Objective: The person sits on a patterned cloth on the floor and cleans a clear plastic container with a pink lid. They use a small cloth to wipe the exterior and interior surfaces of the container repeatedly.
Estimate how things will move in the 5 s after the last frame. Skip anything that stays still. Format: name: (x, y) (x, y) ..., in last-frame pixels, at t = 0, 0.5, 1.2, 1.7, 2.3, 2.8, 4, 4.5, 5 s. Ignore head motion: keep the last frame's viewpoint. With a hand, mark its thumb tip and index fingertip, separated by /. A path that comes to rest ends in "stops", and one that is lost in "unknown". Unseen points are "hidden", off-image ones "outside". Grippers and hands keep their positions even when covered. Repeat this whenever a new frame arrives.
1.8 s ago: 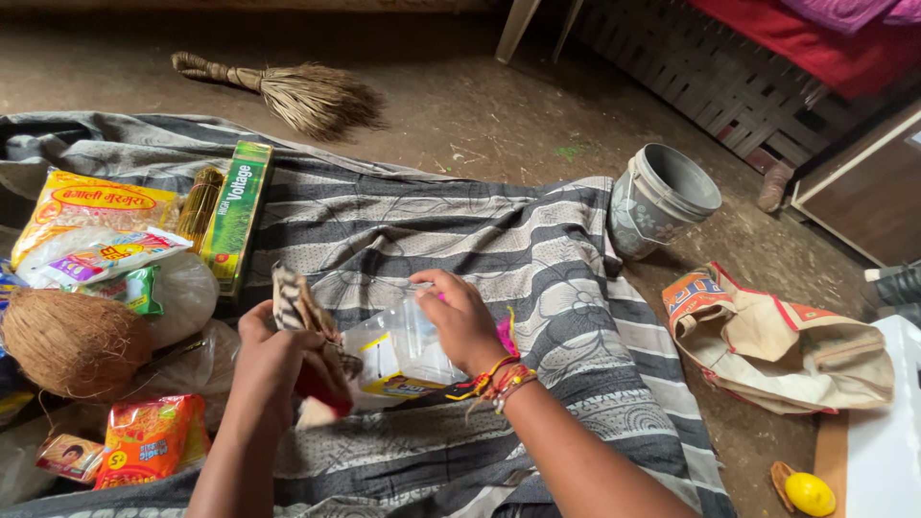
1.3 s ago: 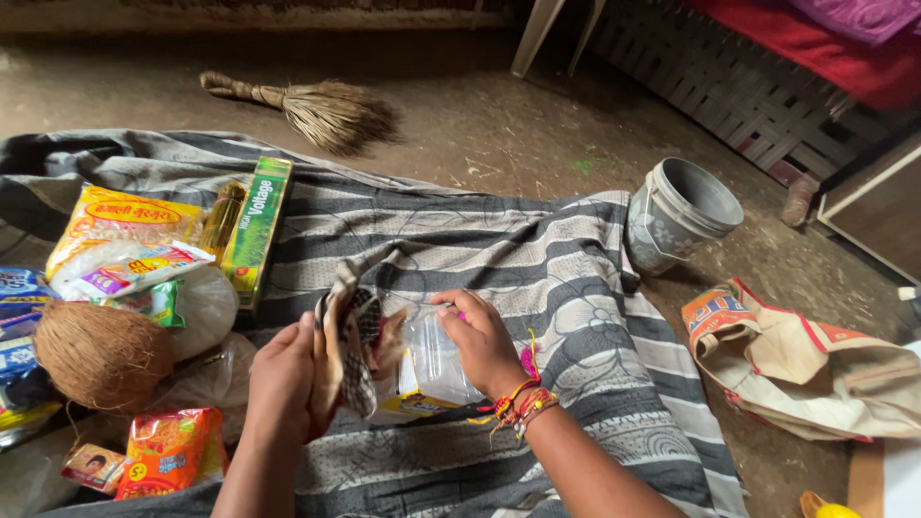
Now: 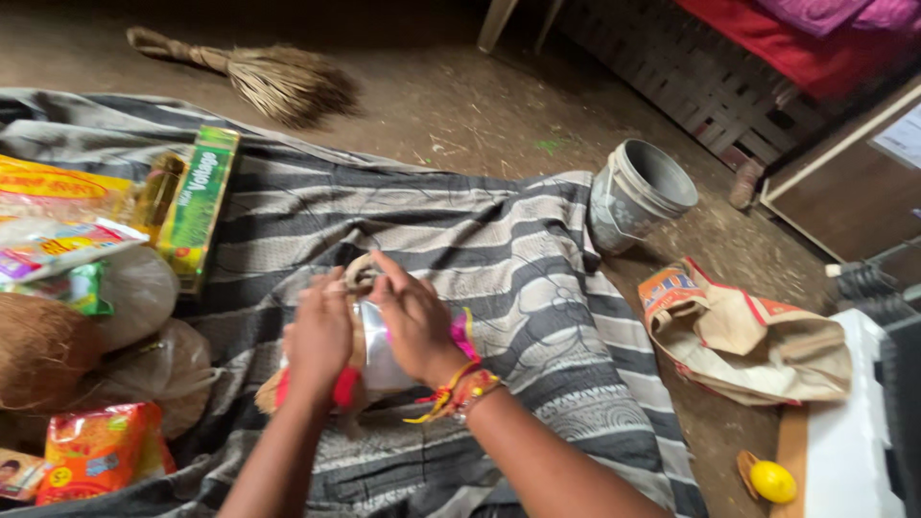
clear plastic jar with pink lid: (377, 345) (374, 358) (369, 343) (372, 348) (363, 344) (359, 358) (360, 353) (370, 352) (349, 351)
small red and beige patterned cloth: (331, 367) (338, 368) (327, 369) (348, 390) (383, 394) (320, 403) (328, 424) (366, 409) (331, 420)
left hand: (337, 285)/(336, 270) (379, 337)/(372, 299) (305, 343)/(288, 322) (312, 327)/(291, 306) (355, 361)/(319, 342) (291, 331)/(298, 330) (293, 335)/(284, 339) (343, 327)/(319, 309) (290, 331)/(290, 318)
right hand: (383, 286)/(376, 255) (377, 283)/(381, 250) (385, 294)/(390, 257) (385, 303)/(387, 265) (397, 299)/(398, 267) (384, 307)/(383, 273) (381, 303)/(385, 270) (373, 301)/(371, 263) (355, 295)/(346, 264)

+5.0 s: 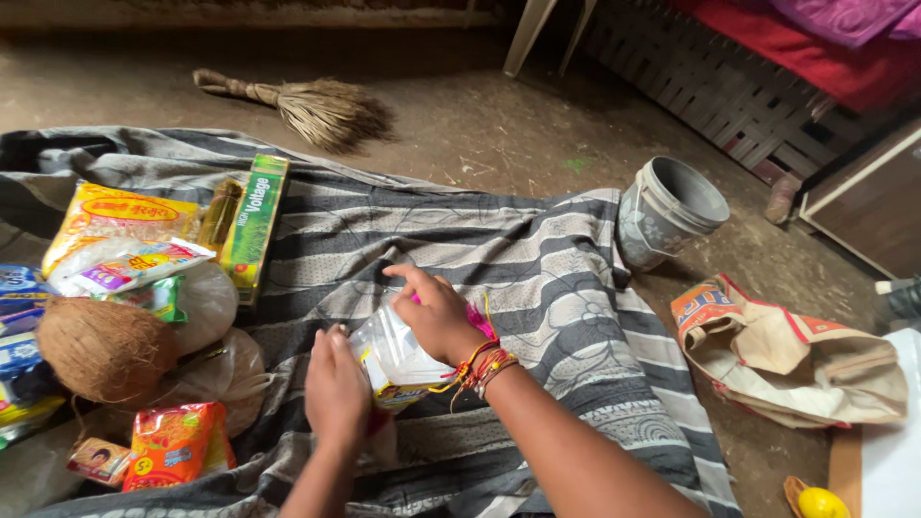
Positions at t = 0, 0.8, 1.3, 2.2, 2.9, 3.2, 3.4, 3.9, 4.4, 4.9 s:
clear plastic jar with pink lid: (391, 354) (408, 356) (391, 358) (400, 357) (409, 365) (402, 355) (396, 361) (406, 369) (417, 356) (411, 360)
small red and beige patterned cloth: (374, 420) (376, 401) (373, 393) (379, 400) (435, 409) (382, 390) (374, 399) (425, 406) (377, 408) (426, 371)
left hand: (337, 335)/(336, 324) (351, 318)/(363, 317) (346, 349)/(334, 331) (360, 309)/(353, 300) (406, 308)/(394, 282) (361, 305)/(367, 297) (344, 326)/(336, 309) (403, 316)/(392, 293) (341, 334)/(341, 340) (429, 332)/(398, 318)
right hand: (397, 301)/(388, 272) (399, 320)/(379, 281) (388, 304)/(383, 274) (402, 295)/(391, 277) (415, 296)/(402, 263) (392, 308)/(390, 275) (393, 305)/(394, 276) (418, 301)/(412, 274) (435, 302)/(433, 279) (434, 296)/(430, 276)

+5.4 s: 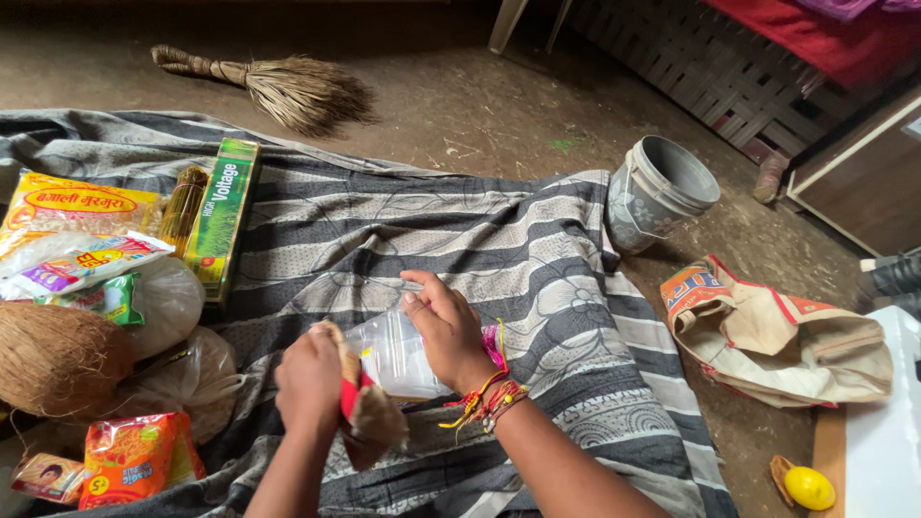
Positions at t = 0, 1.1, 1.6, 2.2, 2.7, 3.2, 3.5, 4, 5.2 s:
clear plastic jar with pink lid: (394, 357) (375, 351) (375, 368) (387, 363) (390, 353) (390, 354) (375, 357) (376, 353) (362, 354)
small red and beige patterned cloth: (360, 403) (382, 397) (343, 412) (365, 426) (365, 423) (364, 427) (335, 436) (389, 431) (368, 409)
left hand: (319, 327)/(321, 341) (333, 322)/(332, 315) (286, 349)/(307, 367) (308, 362)/(320, 376) (294, 359)/(313, 369) (340, 338)/(308, 321) (314, 331)/(313, 320) (348, 365)/(327, 341) (371, 374)/(326, 360)
right hand: (408, 298)/(406, 277) (382, 298)/(383, 287) (405, 312)/(429, 273) (402, 397)/(407, 288) (433, 288)/(420, 280) (415, 297)/(397, 285) (393, 296)/(382, 289) (378, 298)/(369, 291) (378, 302)/(367, 303)

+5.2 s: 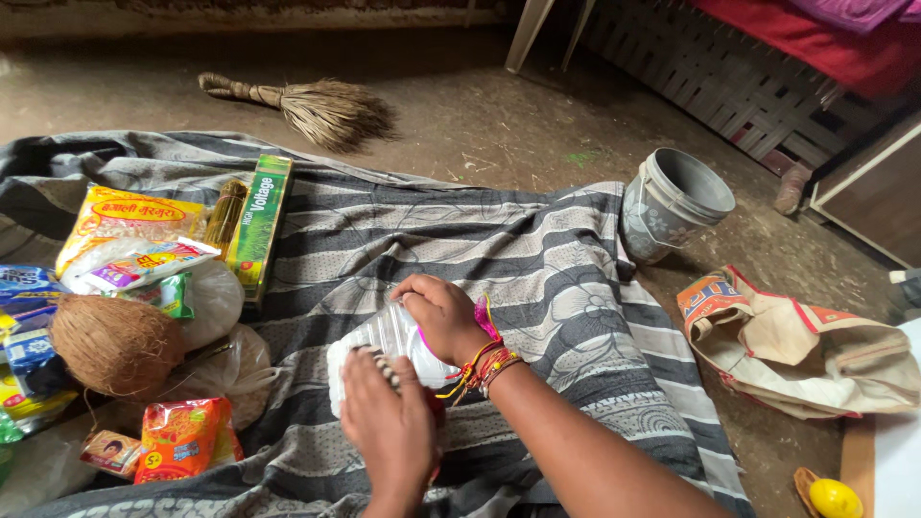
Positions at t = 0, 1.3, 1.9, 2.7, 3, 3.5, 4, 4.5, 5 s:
clear plastic jar with pink lid: (394, 345) (380, 360) (388, 346) (381, 364) (387, 358) (387, 359) (369, 374) (391, 351) (398, 360)
small red and beige patterned cloth: (400, 396) (409, 385) (378, 405) (413, 391) (413, 416) (376, 424) (412, 422) (392, 417) (426, 439)
left hand: (403, 362)/(361, 352) (408, 344)/(369, 327) (352, 296)/(369, 293) (434, 355)/(395, 316) (389, 298)/(382, 278) (347, 322)/(341, 311) (404, 337)/(384, 304) (352, 308)/(348, 293) (382, 333)/(348, 322)
right hand: (409, 297)/(399, 299) (383, 299)/(381, 306) (381, 288)/(372, 274) (404, 278)/(391, 270) (401, 285)/(388, 262) (387, 295)/(381, 281) (403, 292)/(390, 283) (400, 292)/(388, 279) (411, 294)/(394, 284)

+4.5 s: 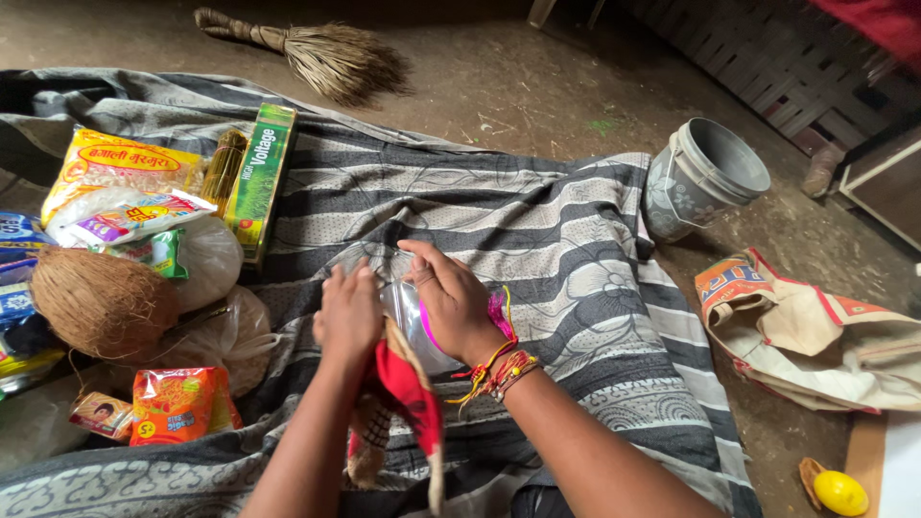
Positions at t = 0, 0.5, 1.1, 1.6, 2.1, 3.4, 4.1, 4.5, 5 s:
clear plastic jar with pink lid: (403, 322) (410, 332) (401, 316) (401, 332) (390, 339) (398, 320) (405, 328) (400, 335) (413, 334)
small red and beige patterned cloth: (400, 388) (435, 415) (415, 394) (408, 416) (430, 404) (407, 393) (362, 378) (303, 281) (346, 347)
left hand: (363, 274)/(359, 258) (394, 303)/(358, 288) (377, 270)/(370, 255) (359, 310)/(340, 296) (406, 283)/(399, 257) (352, 277)/(355, 273) (311, 261)/(264, 263) (261, 241)/(251, 229) (378, 294)/(367, 293)
right hand: (416, 260)/(403, 245) (427, 263)/(410, 251) (416, 263)/(405, 245) (421, 267)/(409, 248) (418, 263)/(407, 244) (418, 268)/(407, 248) (420, 269)/(414, 253) (427, 269)/(419, 261) (431, 266)/(420, 261)

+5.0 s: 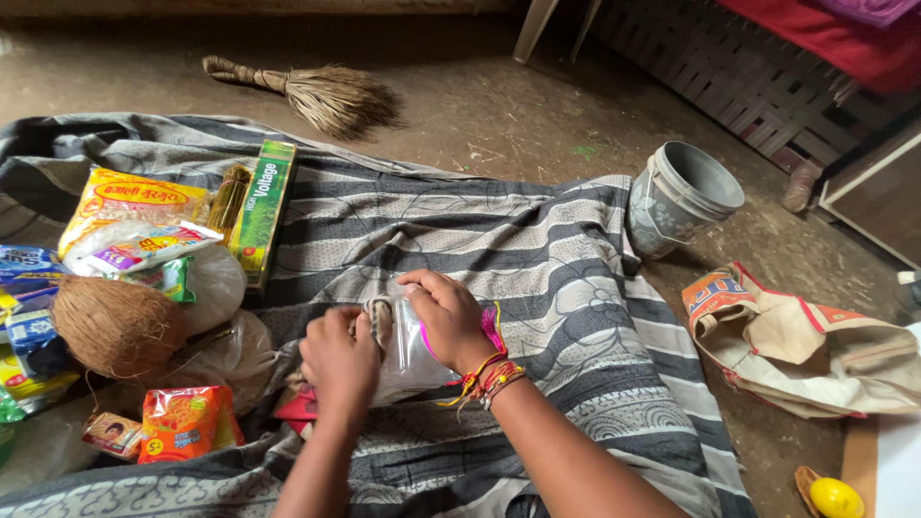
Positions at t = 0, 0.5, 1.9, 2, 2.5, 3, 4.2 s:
clear plastic jar with pink lid: (397, 353) (409, 341) (394, 348) (394, 350) (373, 355) (386, 356) (390, 351)
small red and beige patterned cloth: (334, 368) (348, 351) (400, 306) (410, 314) (403, 327) (394, 310) (368, 304)
left hand: (364, 315)/(354, 315) (378, 331)/(369, 325) (394, 298)/(385, 261) (402, 310)/(397, 269) (409, 369)/(399, 320) (378, 302)/(378, 279) (360, 288)/(366, 277)
right hand: (413, 287)/(403, 282) (416, 282)/(405, 280) (409, 270)/(398, 255) (416, 268)/(398, 255) (418, 273)/(405, 259) (412, 271)/(394, 266) (393, 291)/(391, 276)

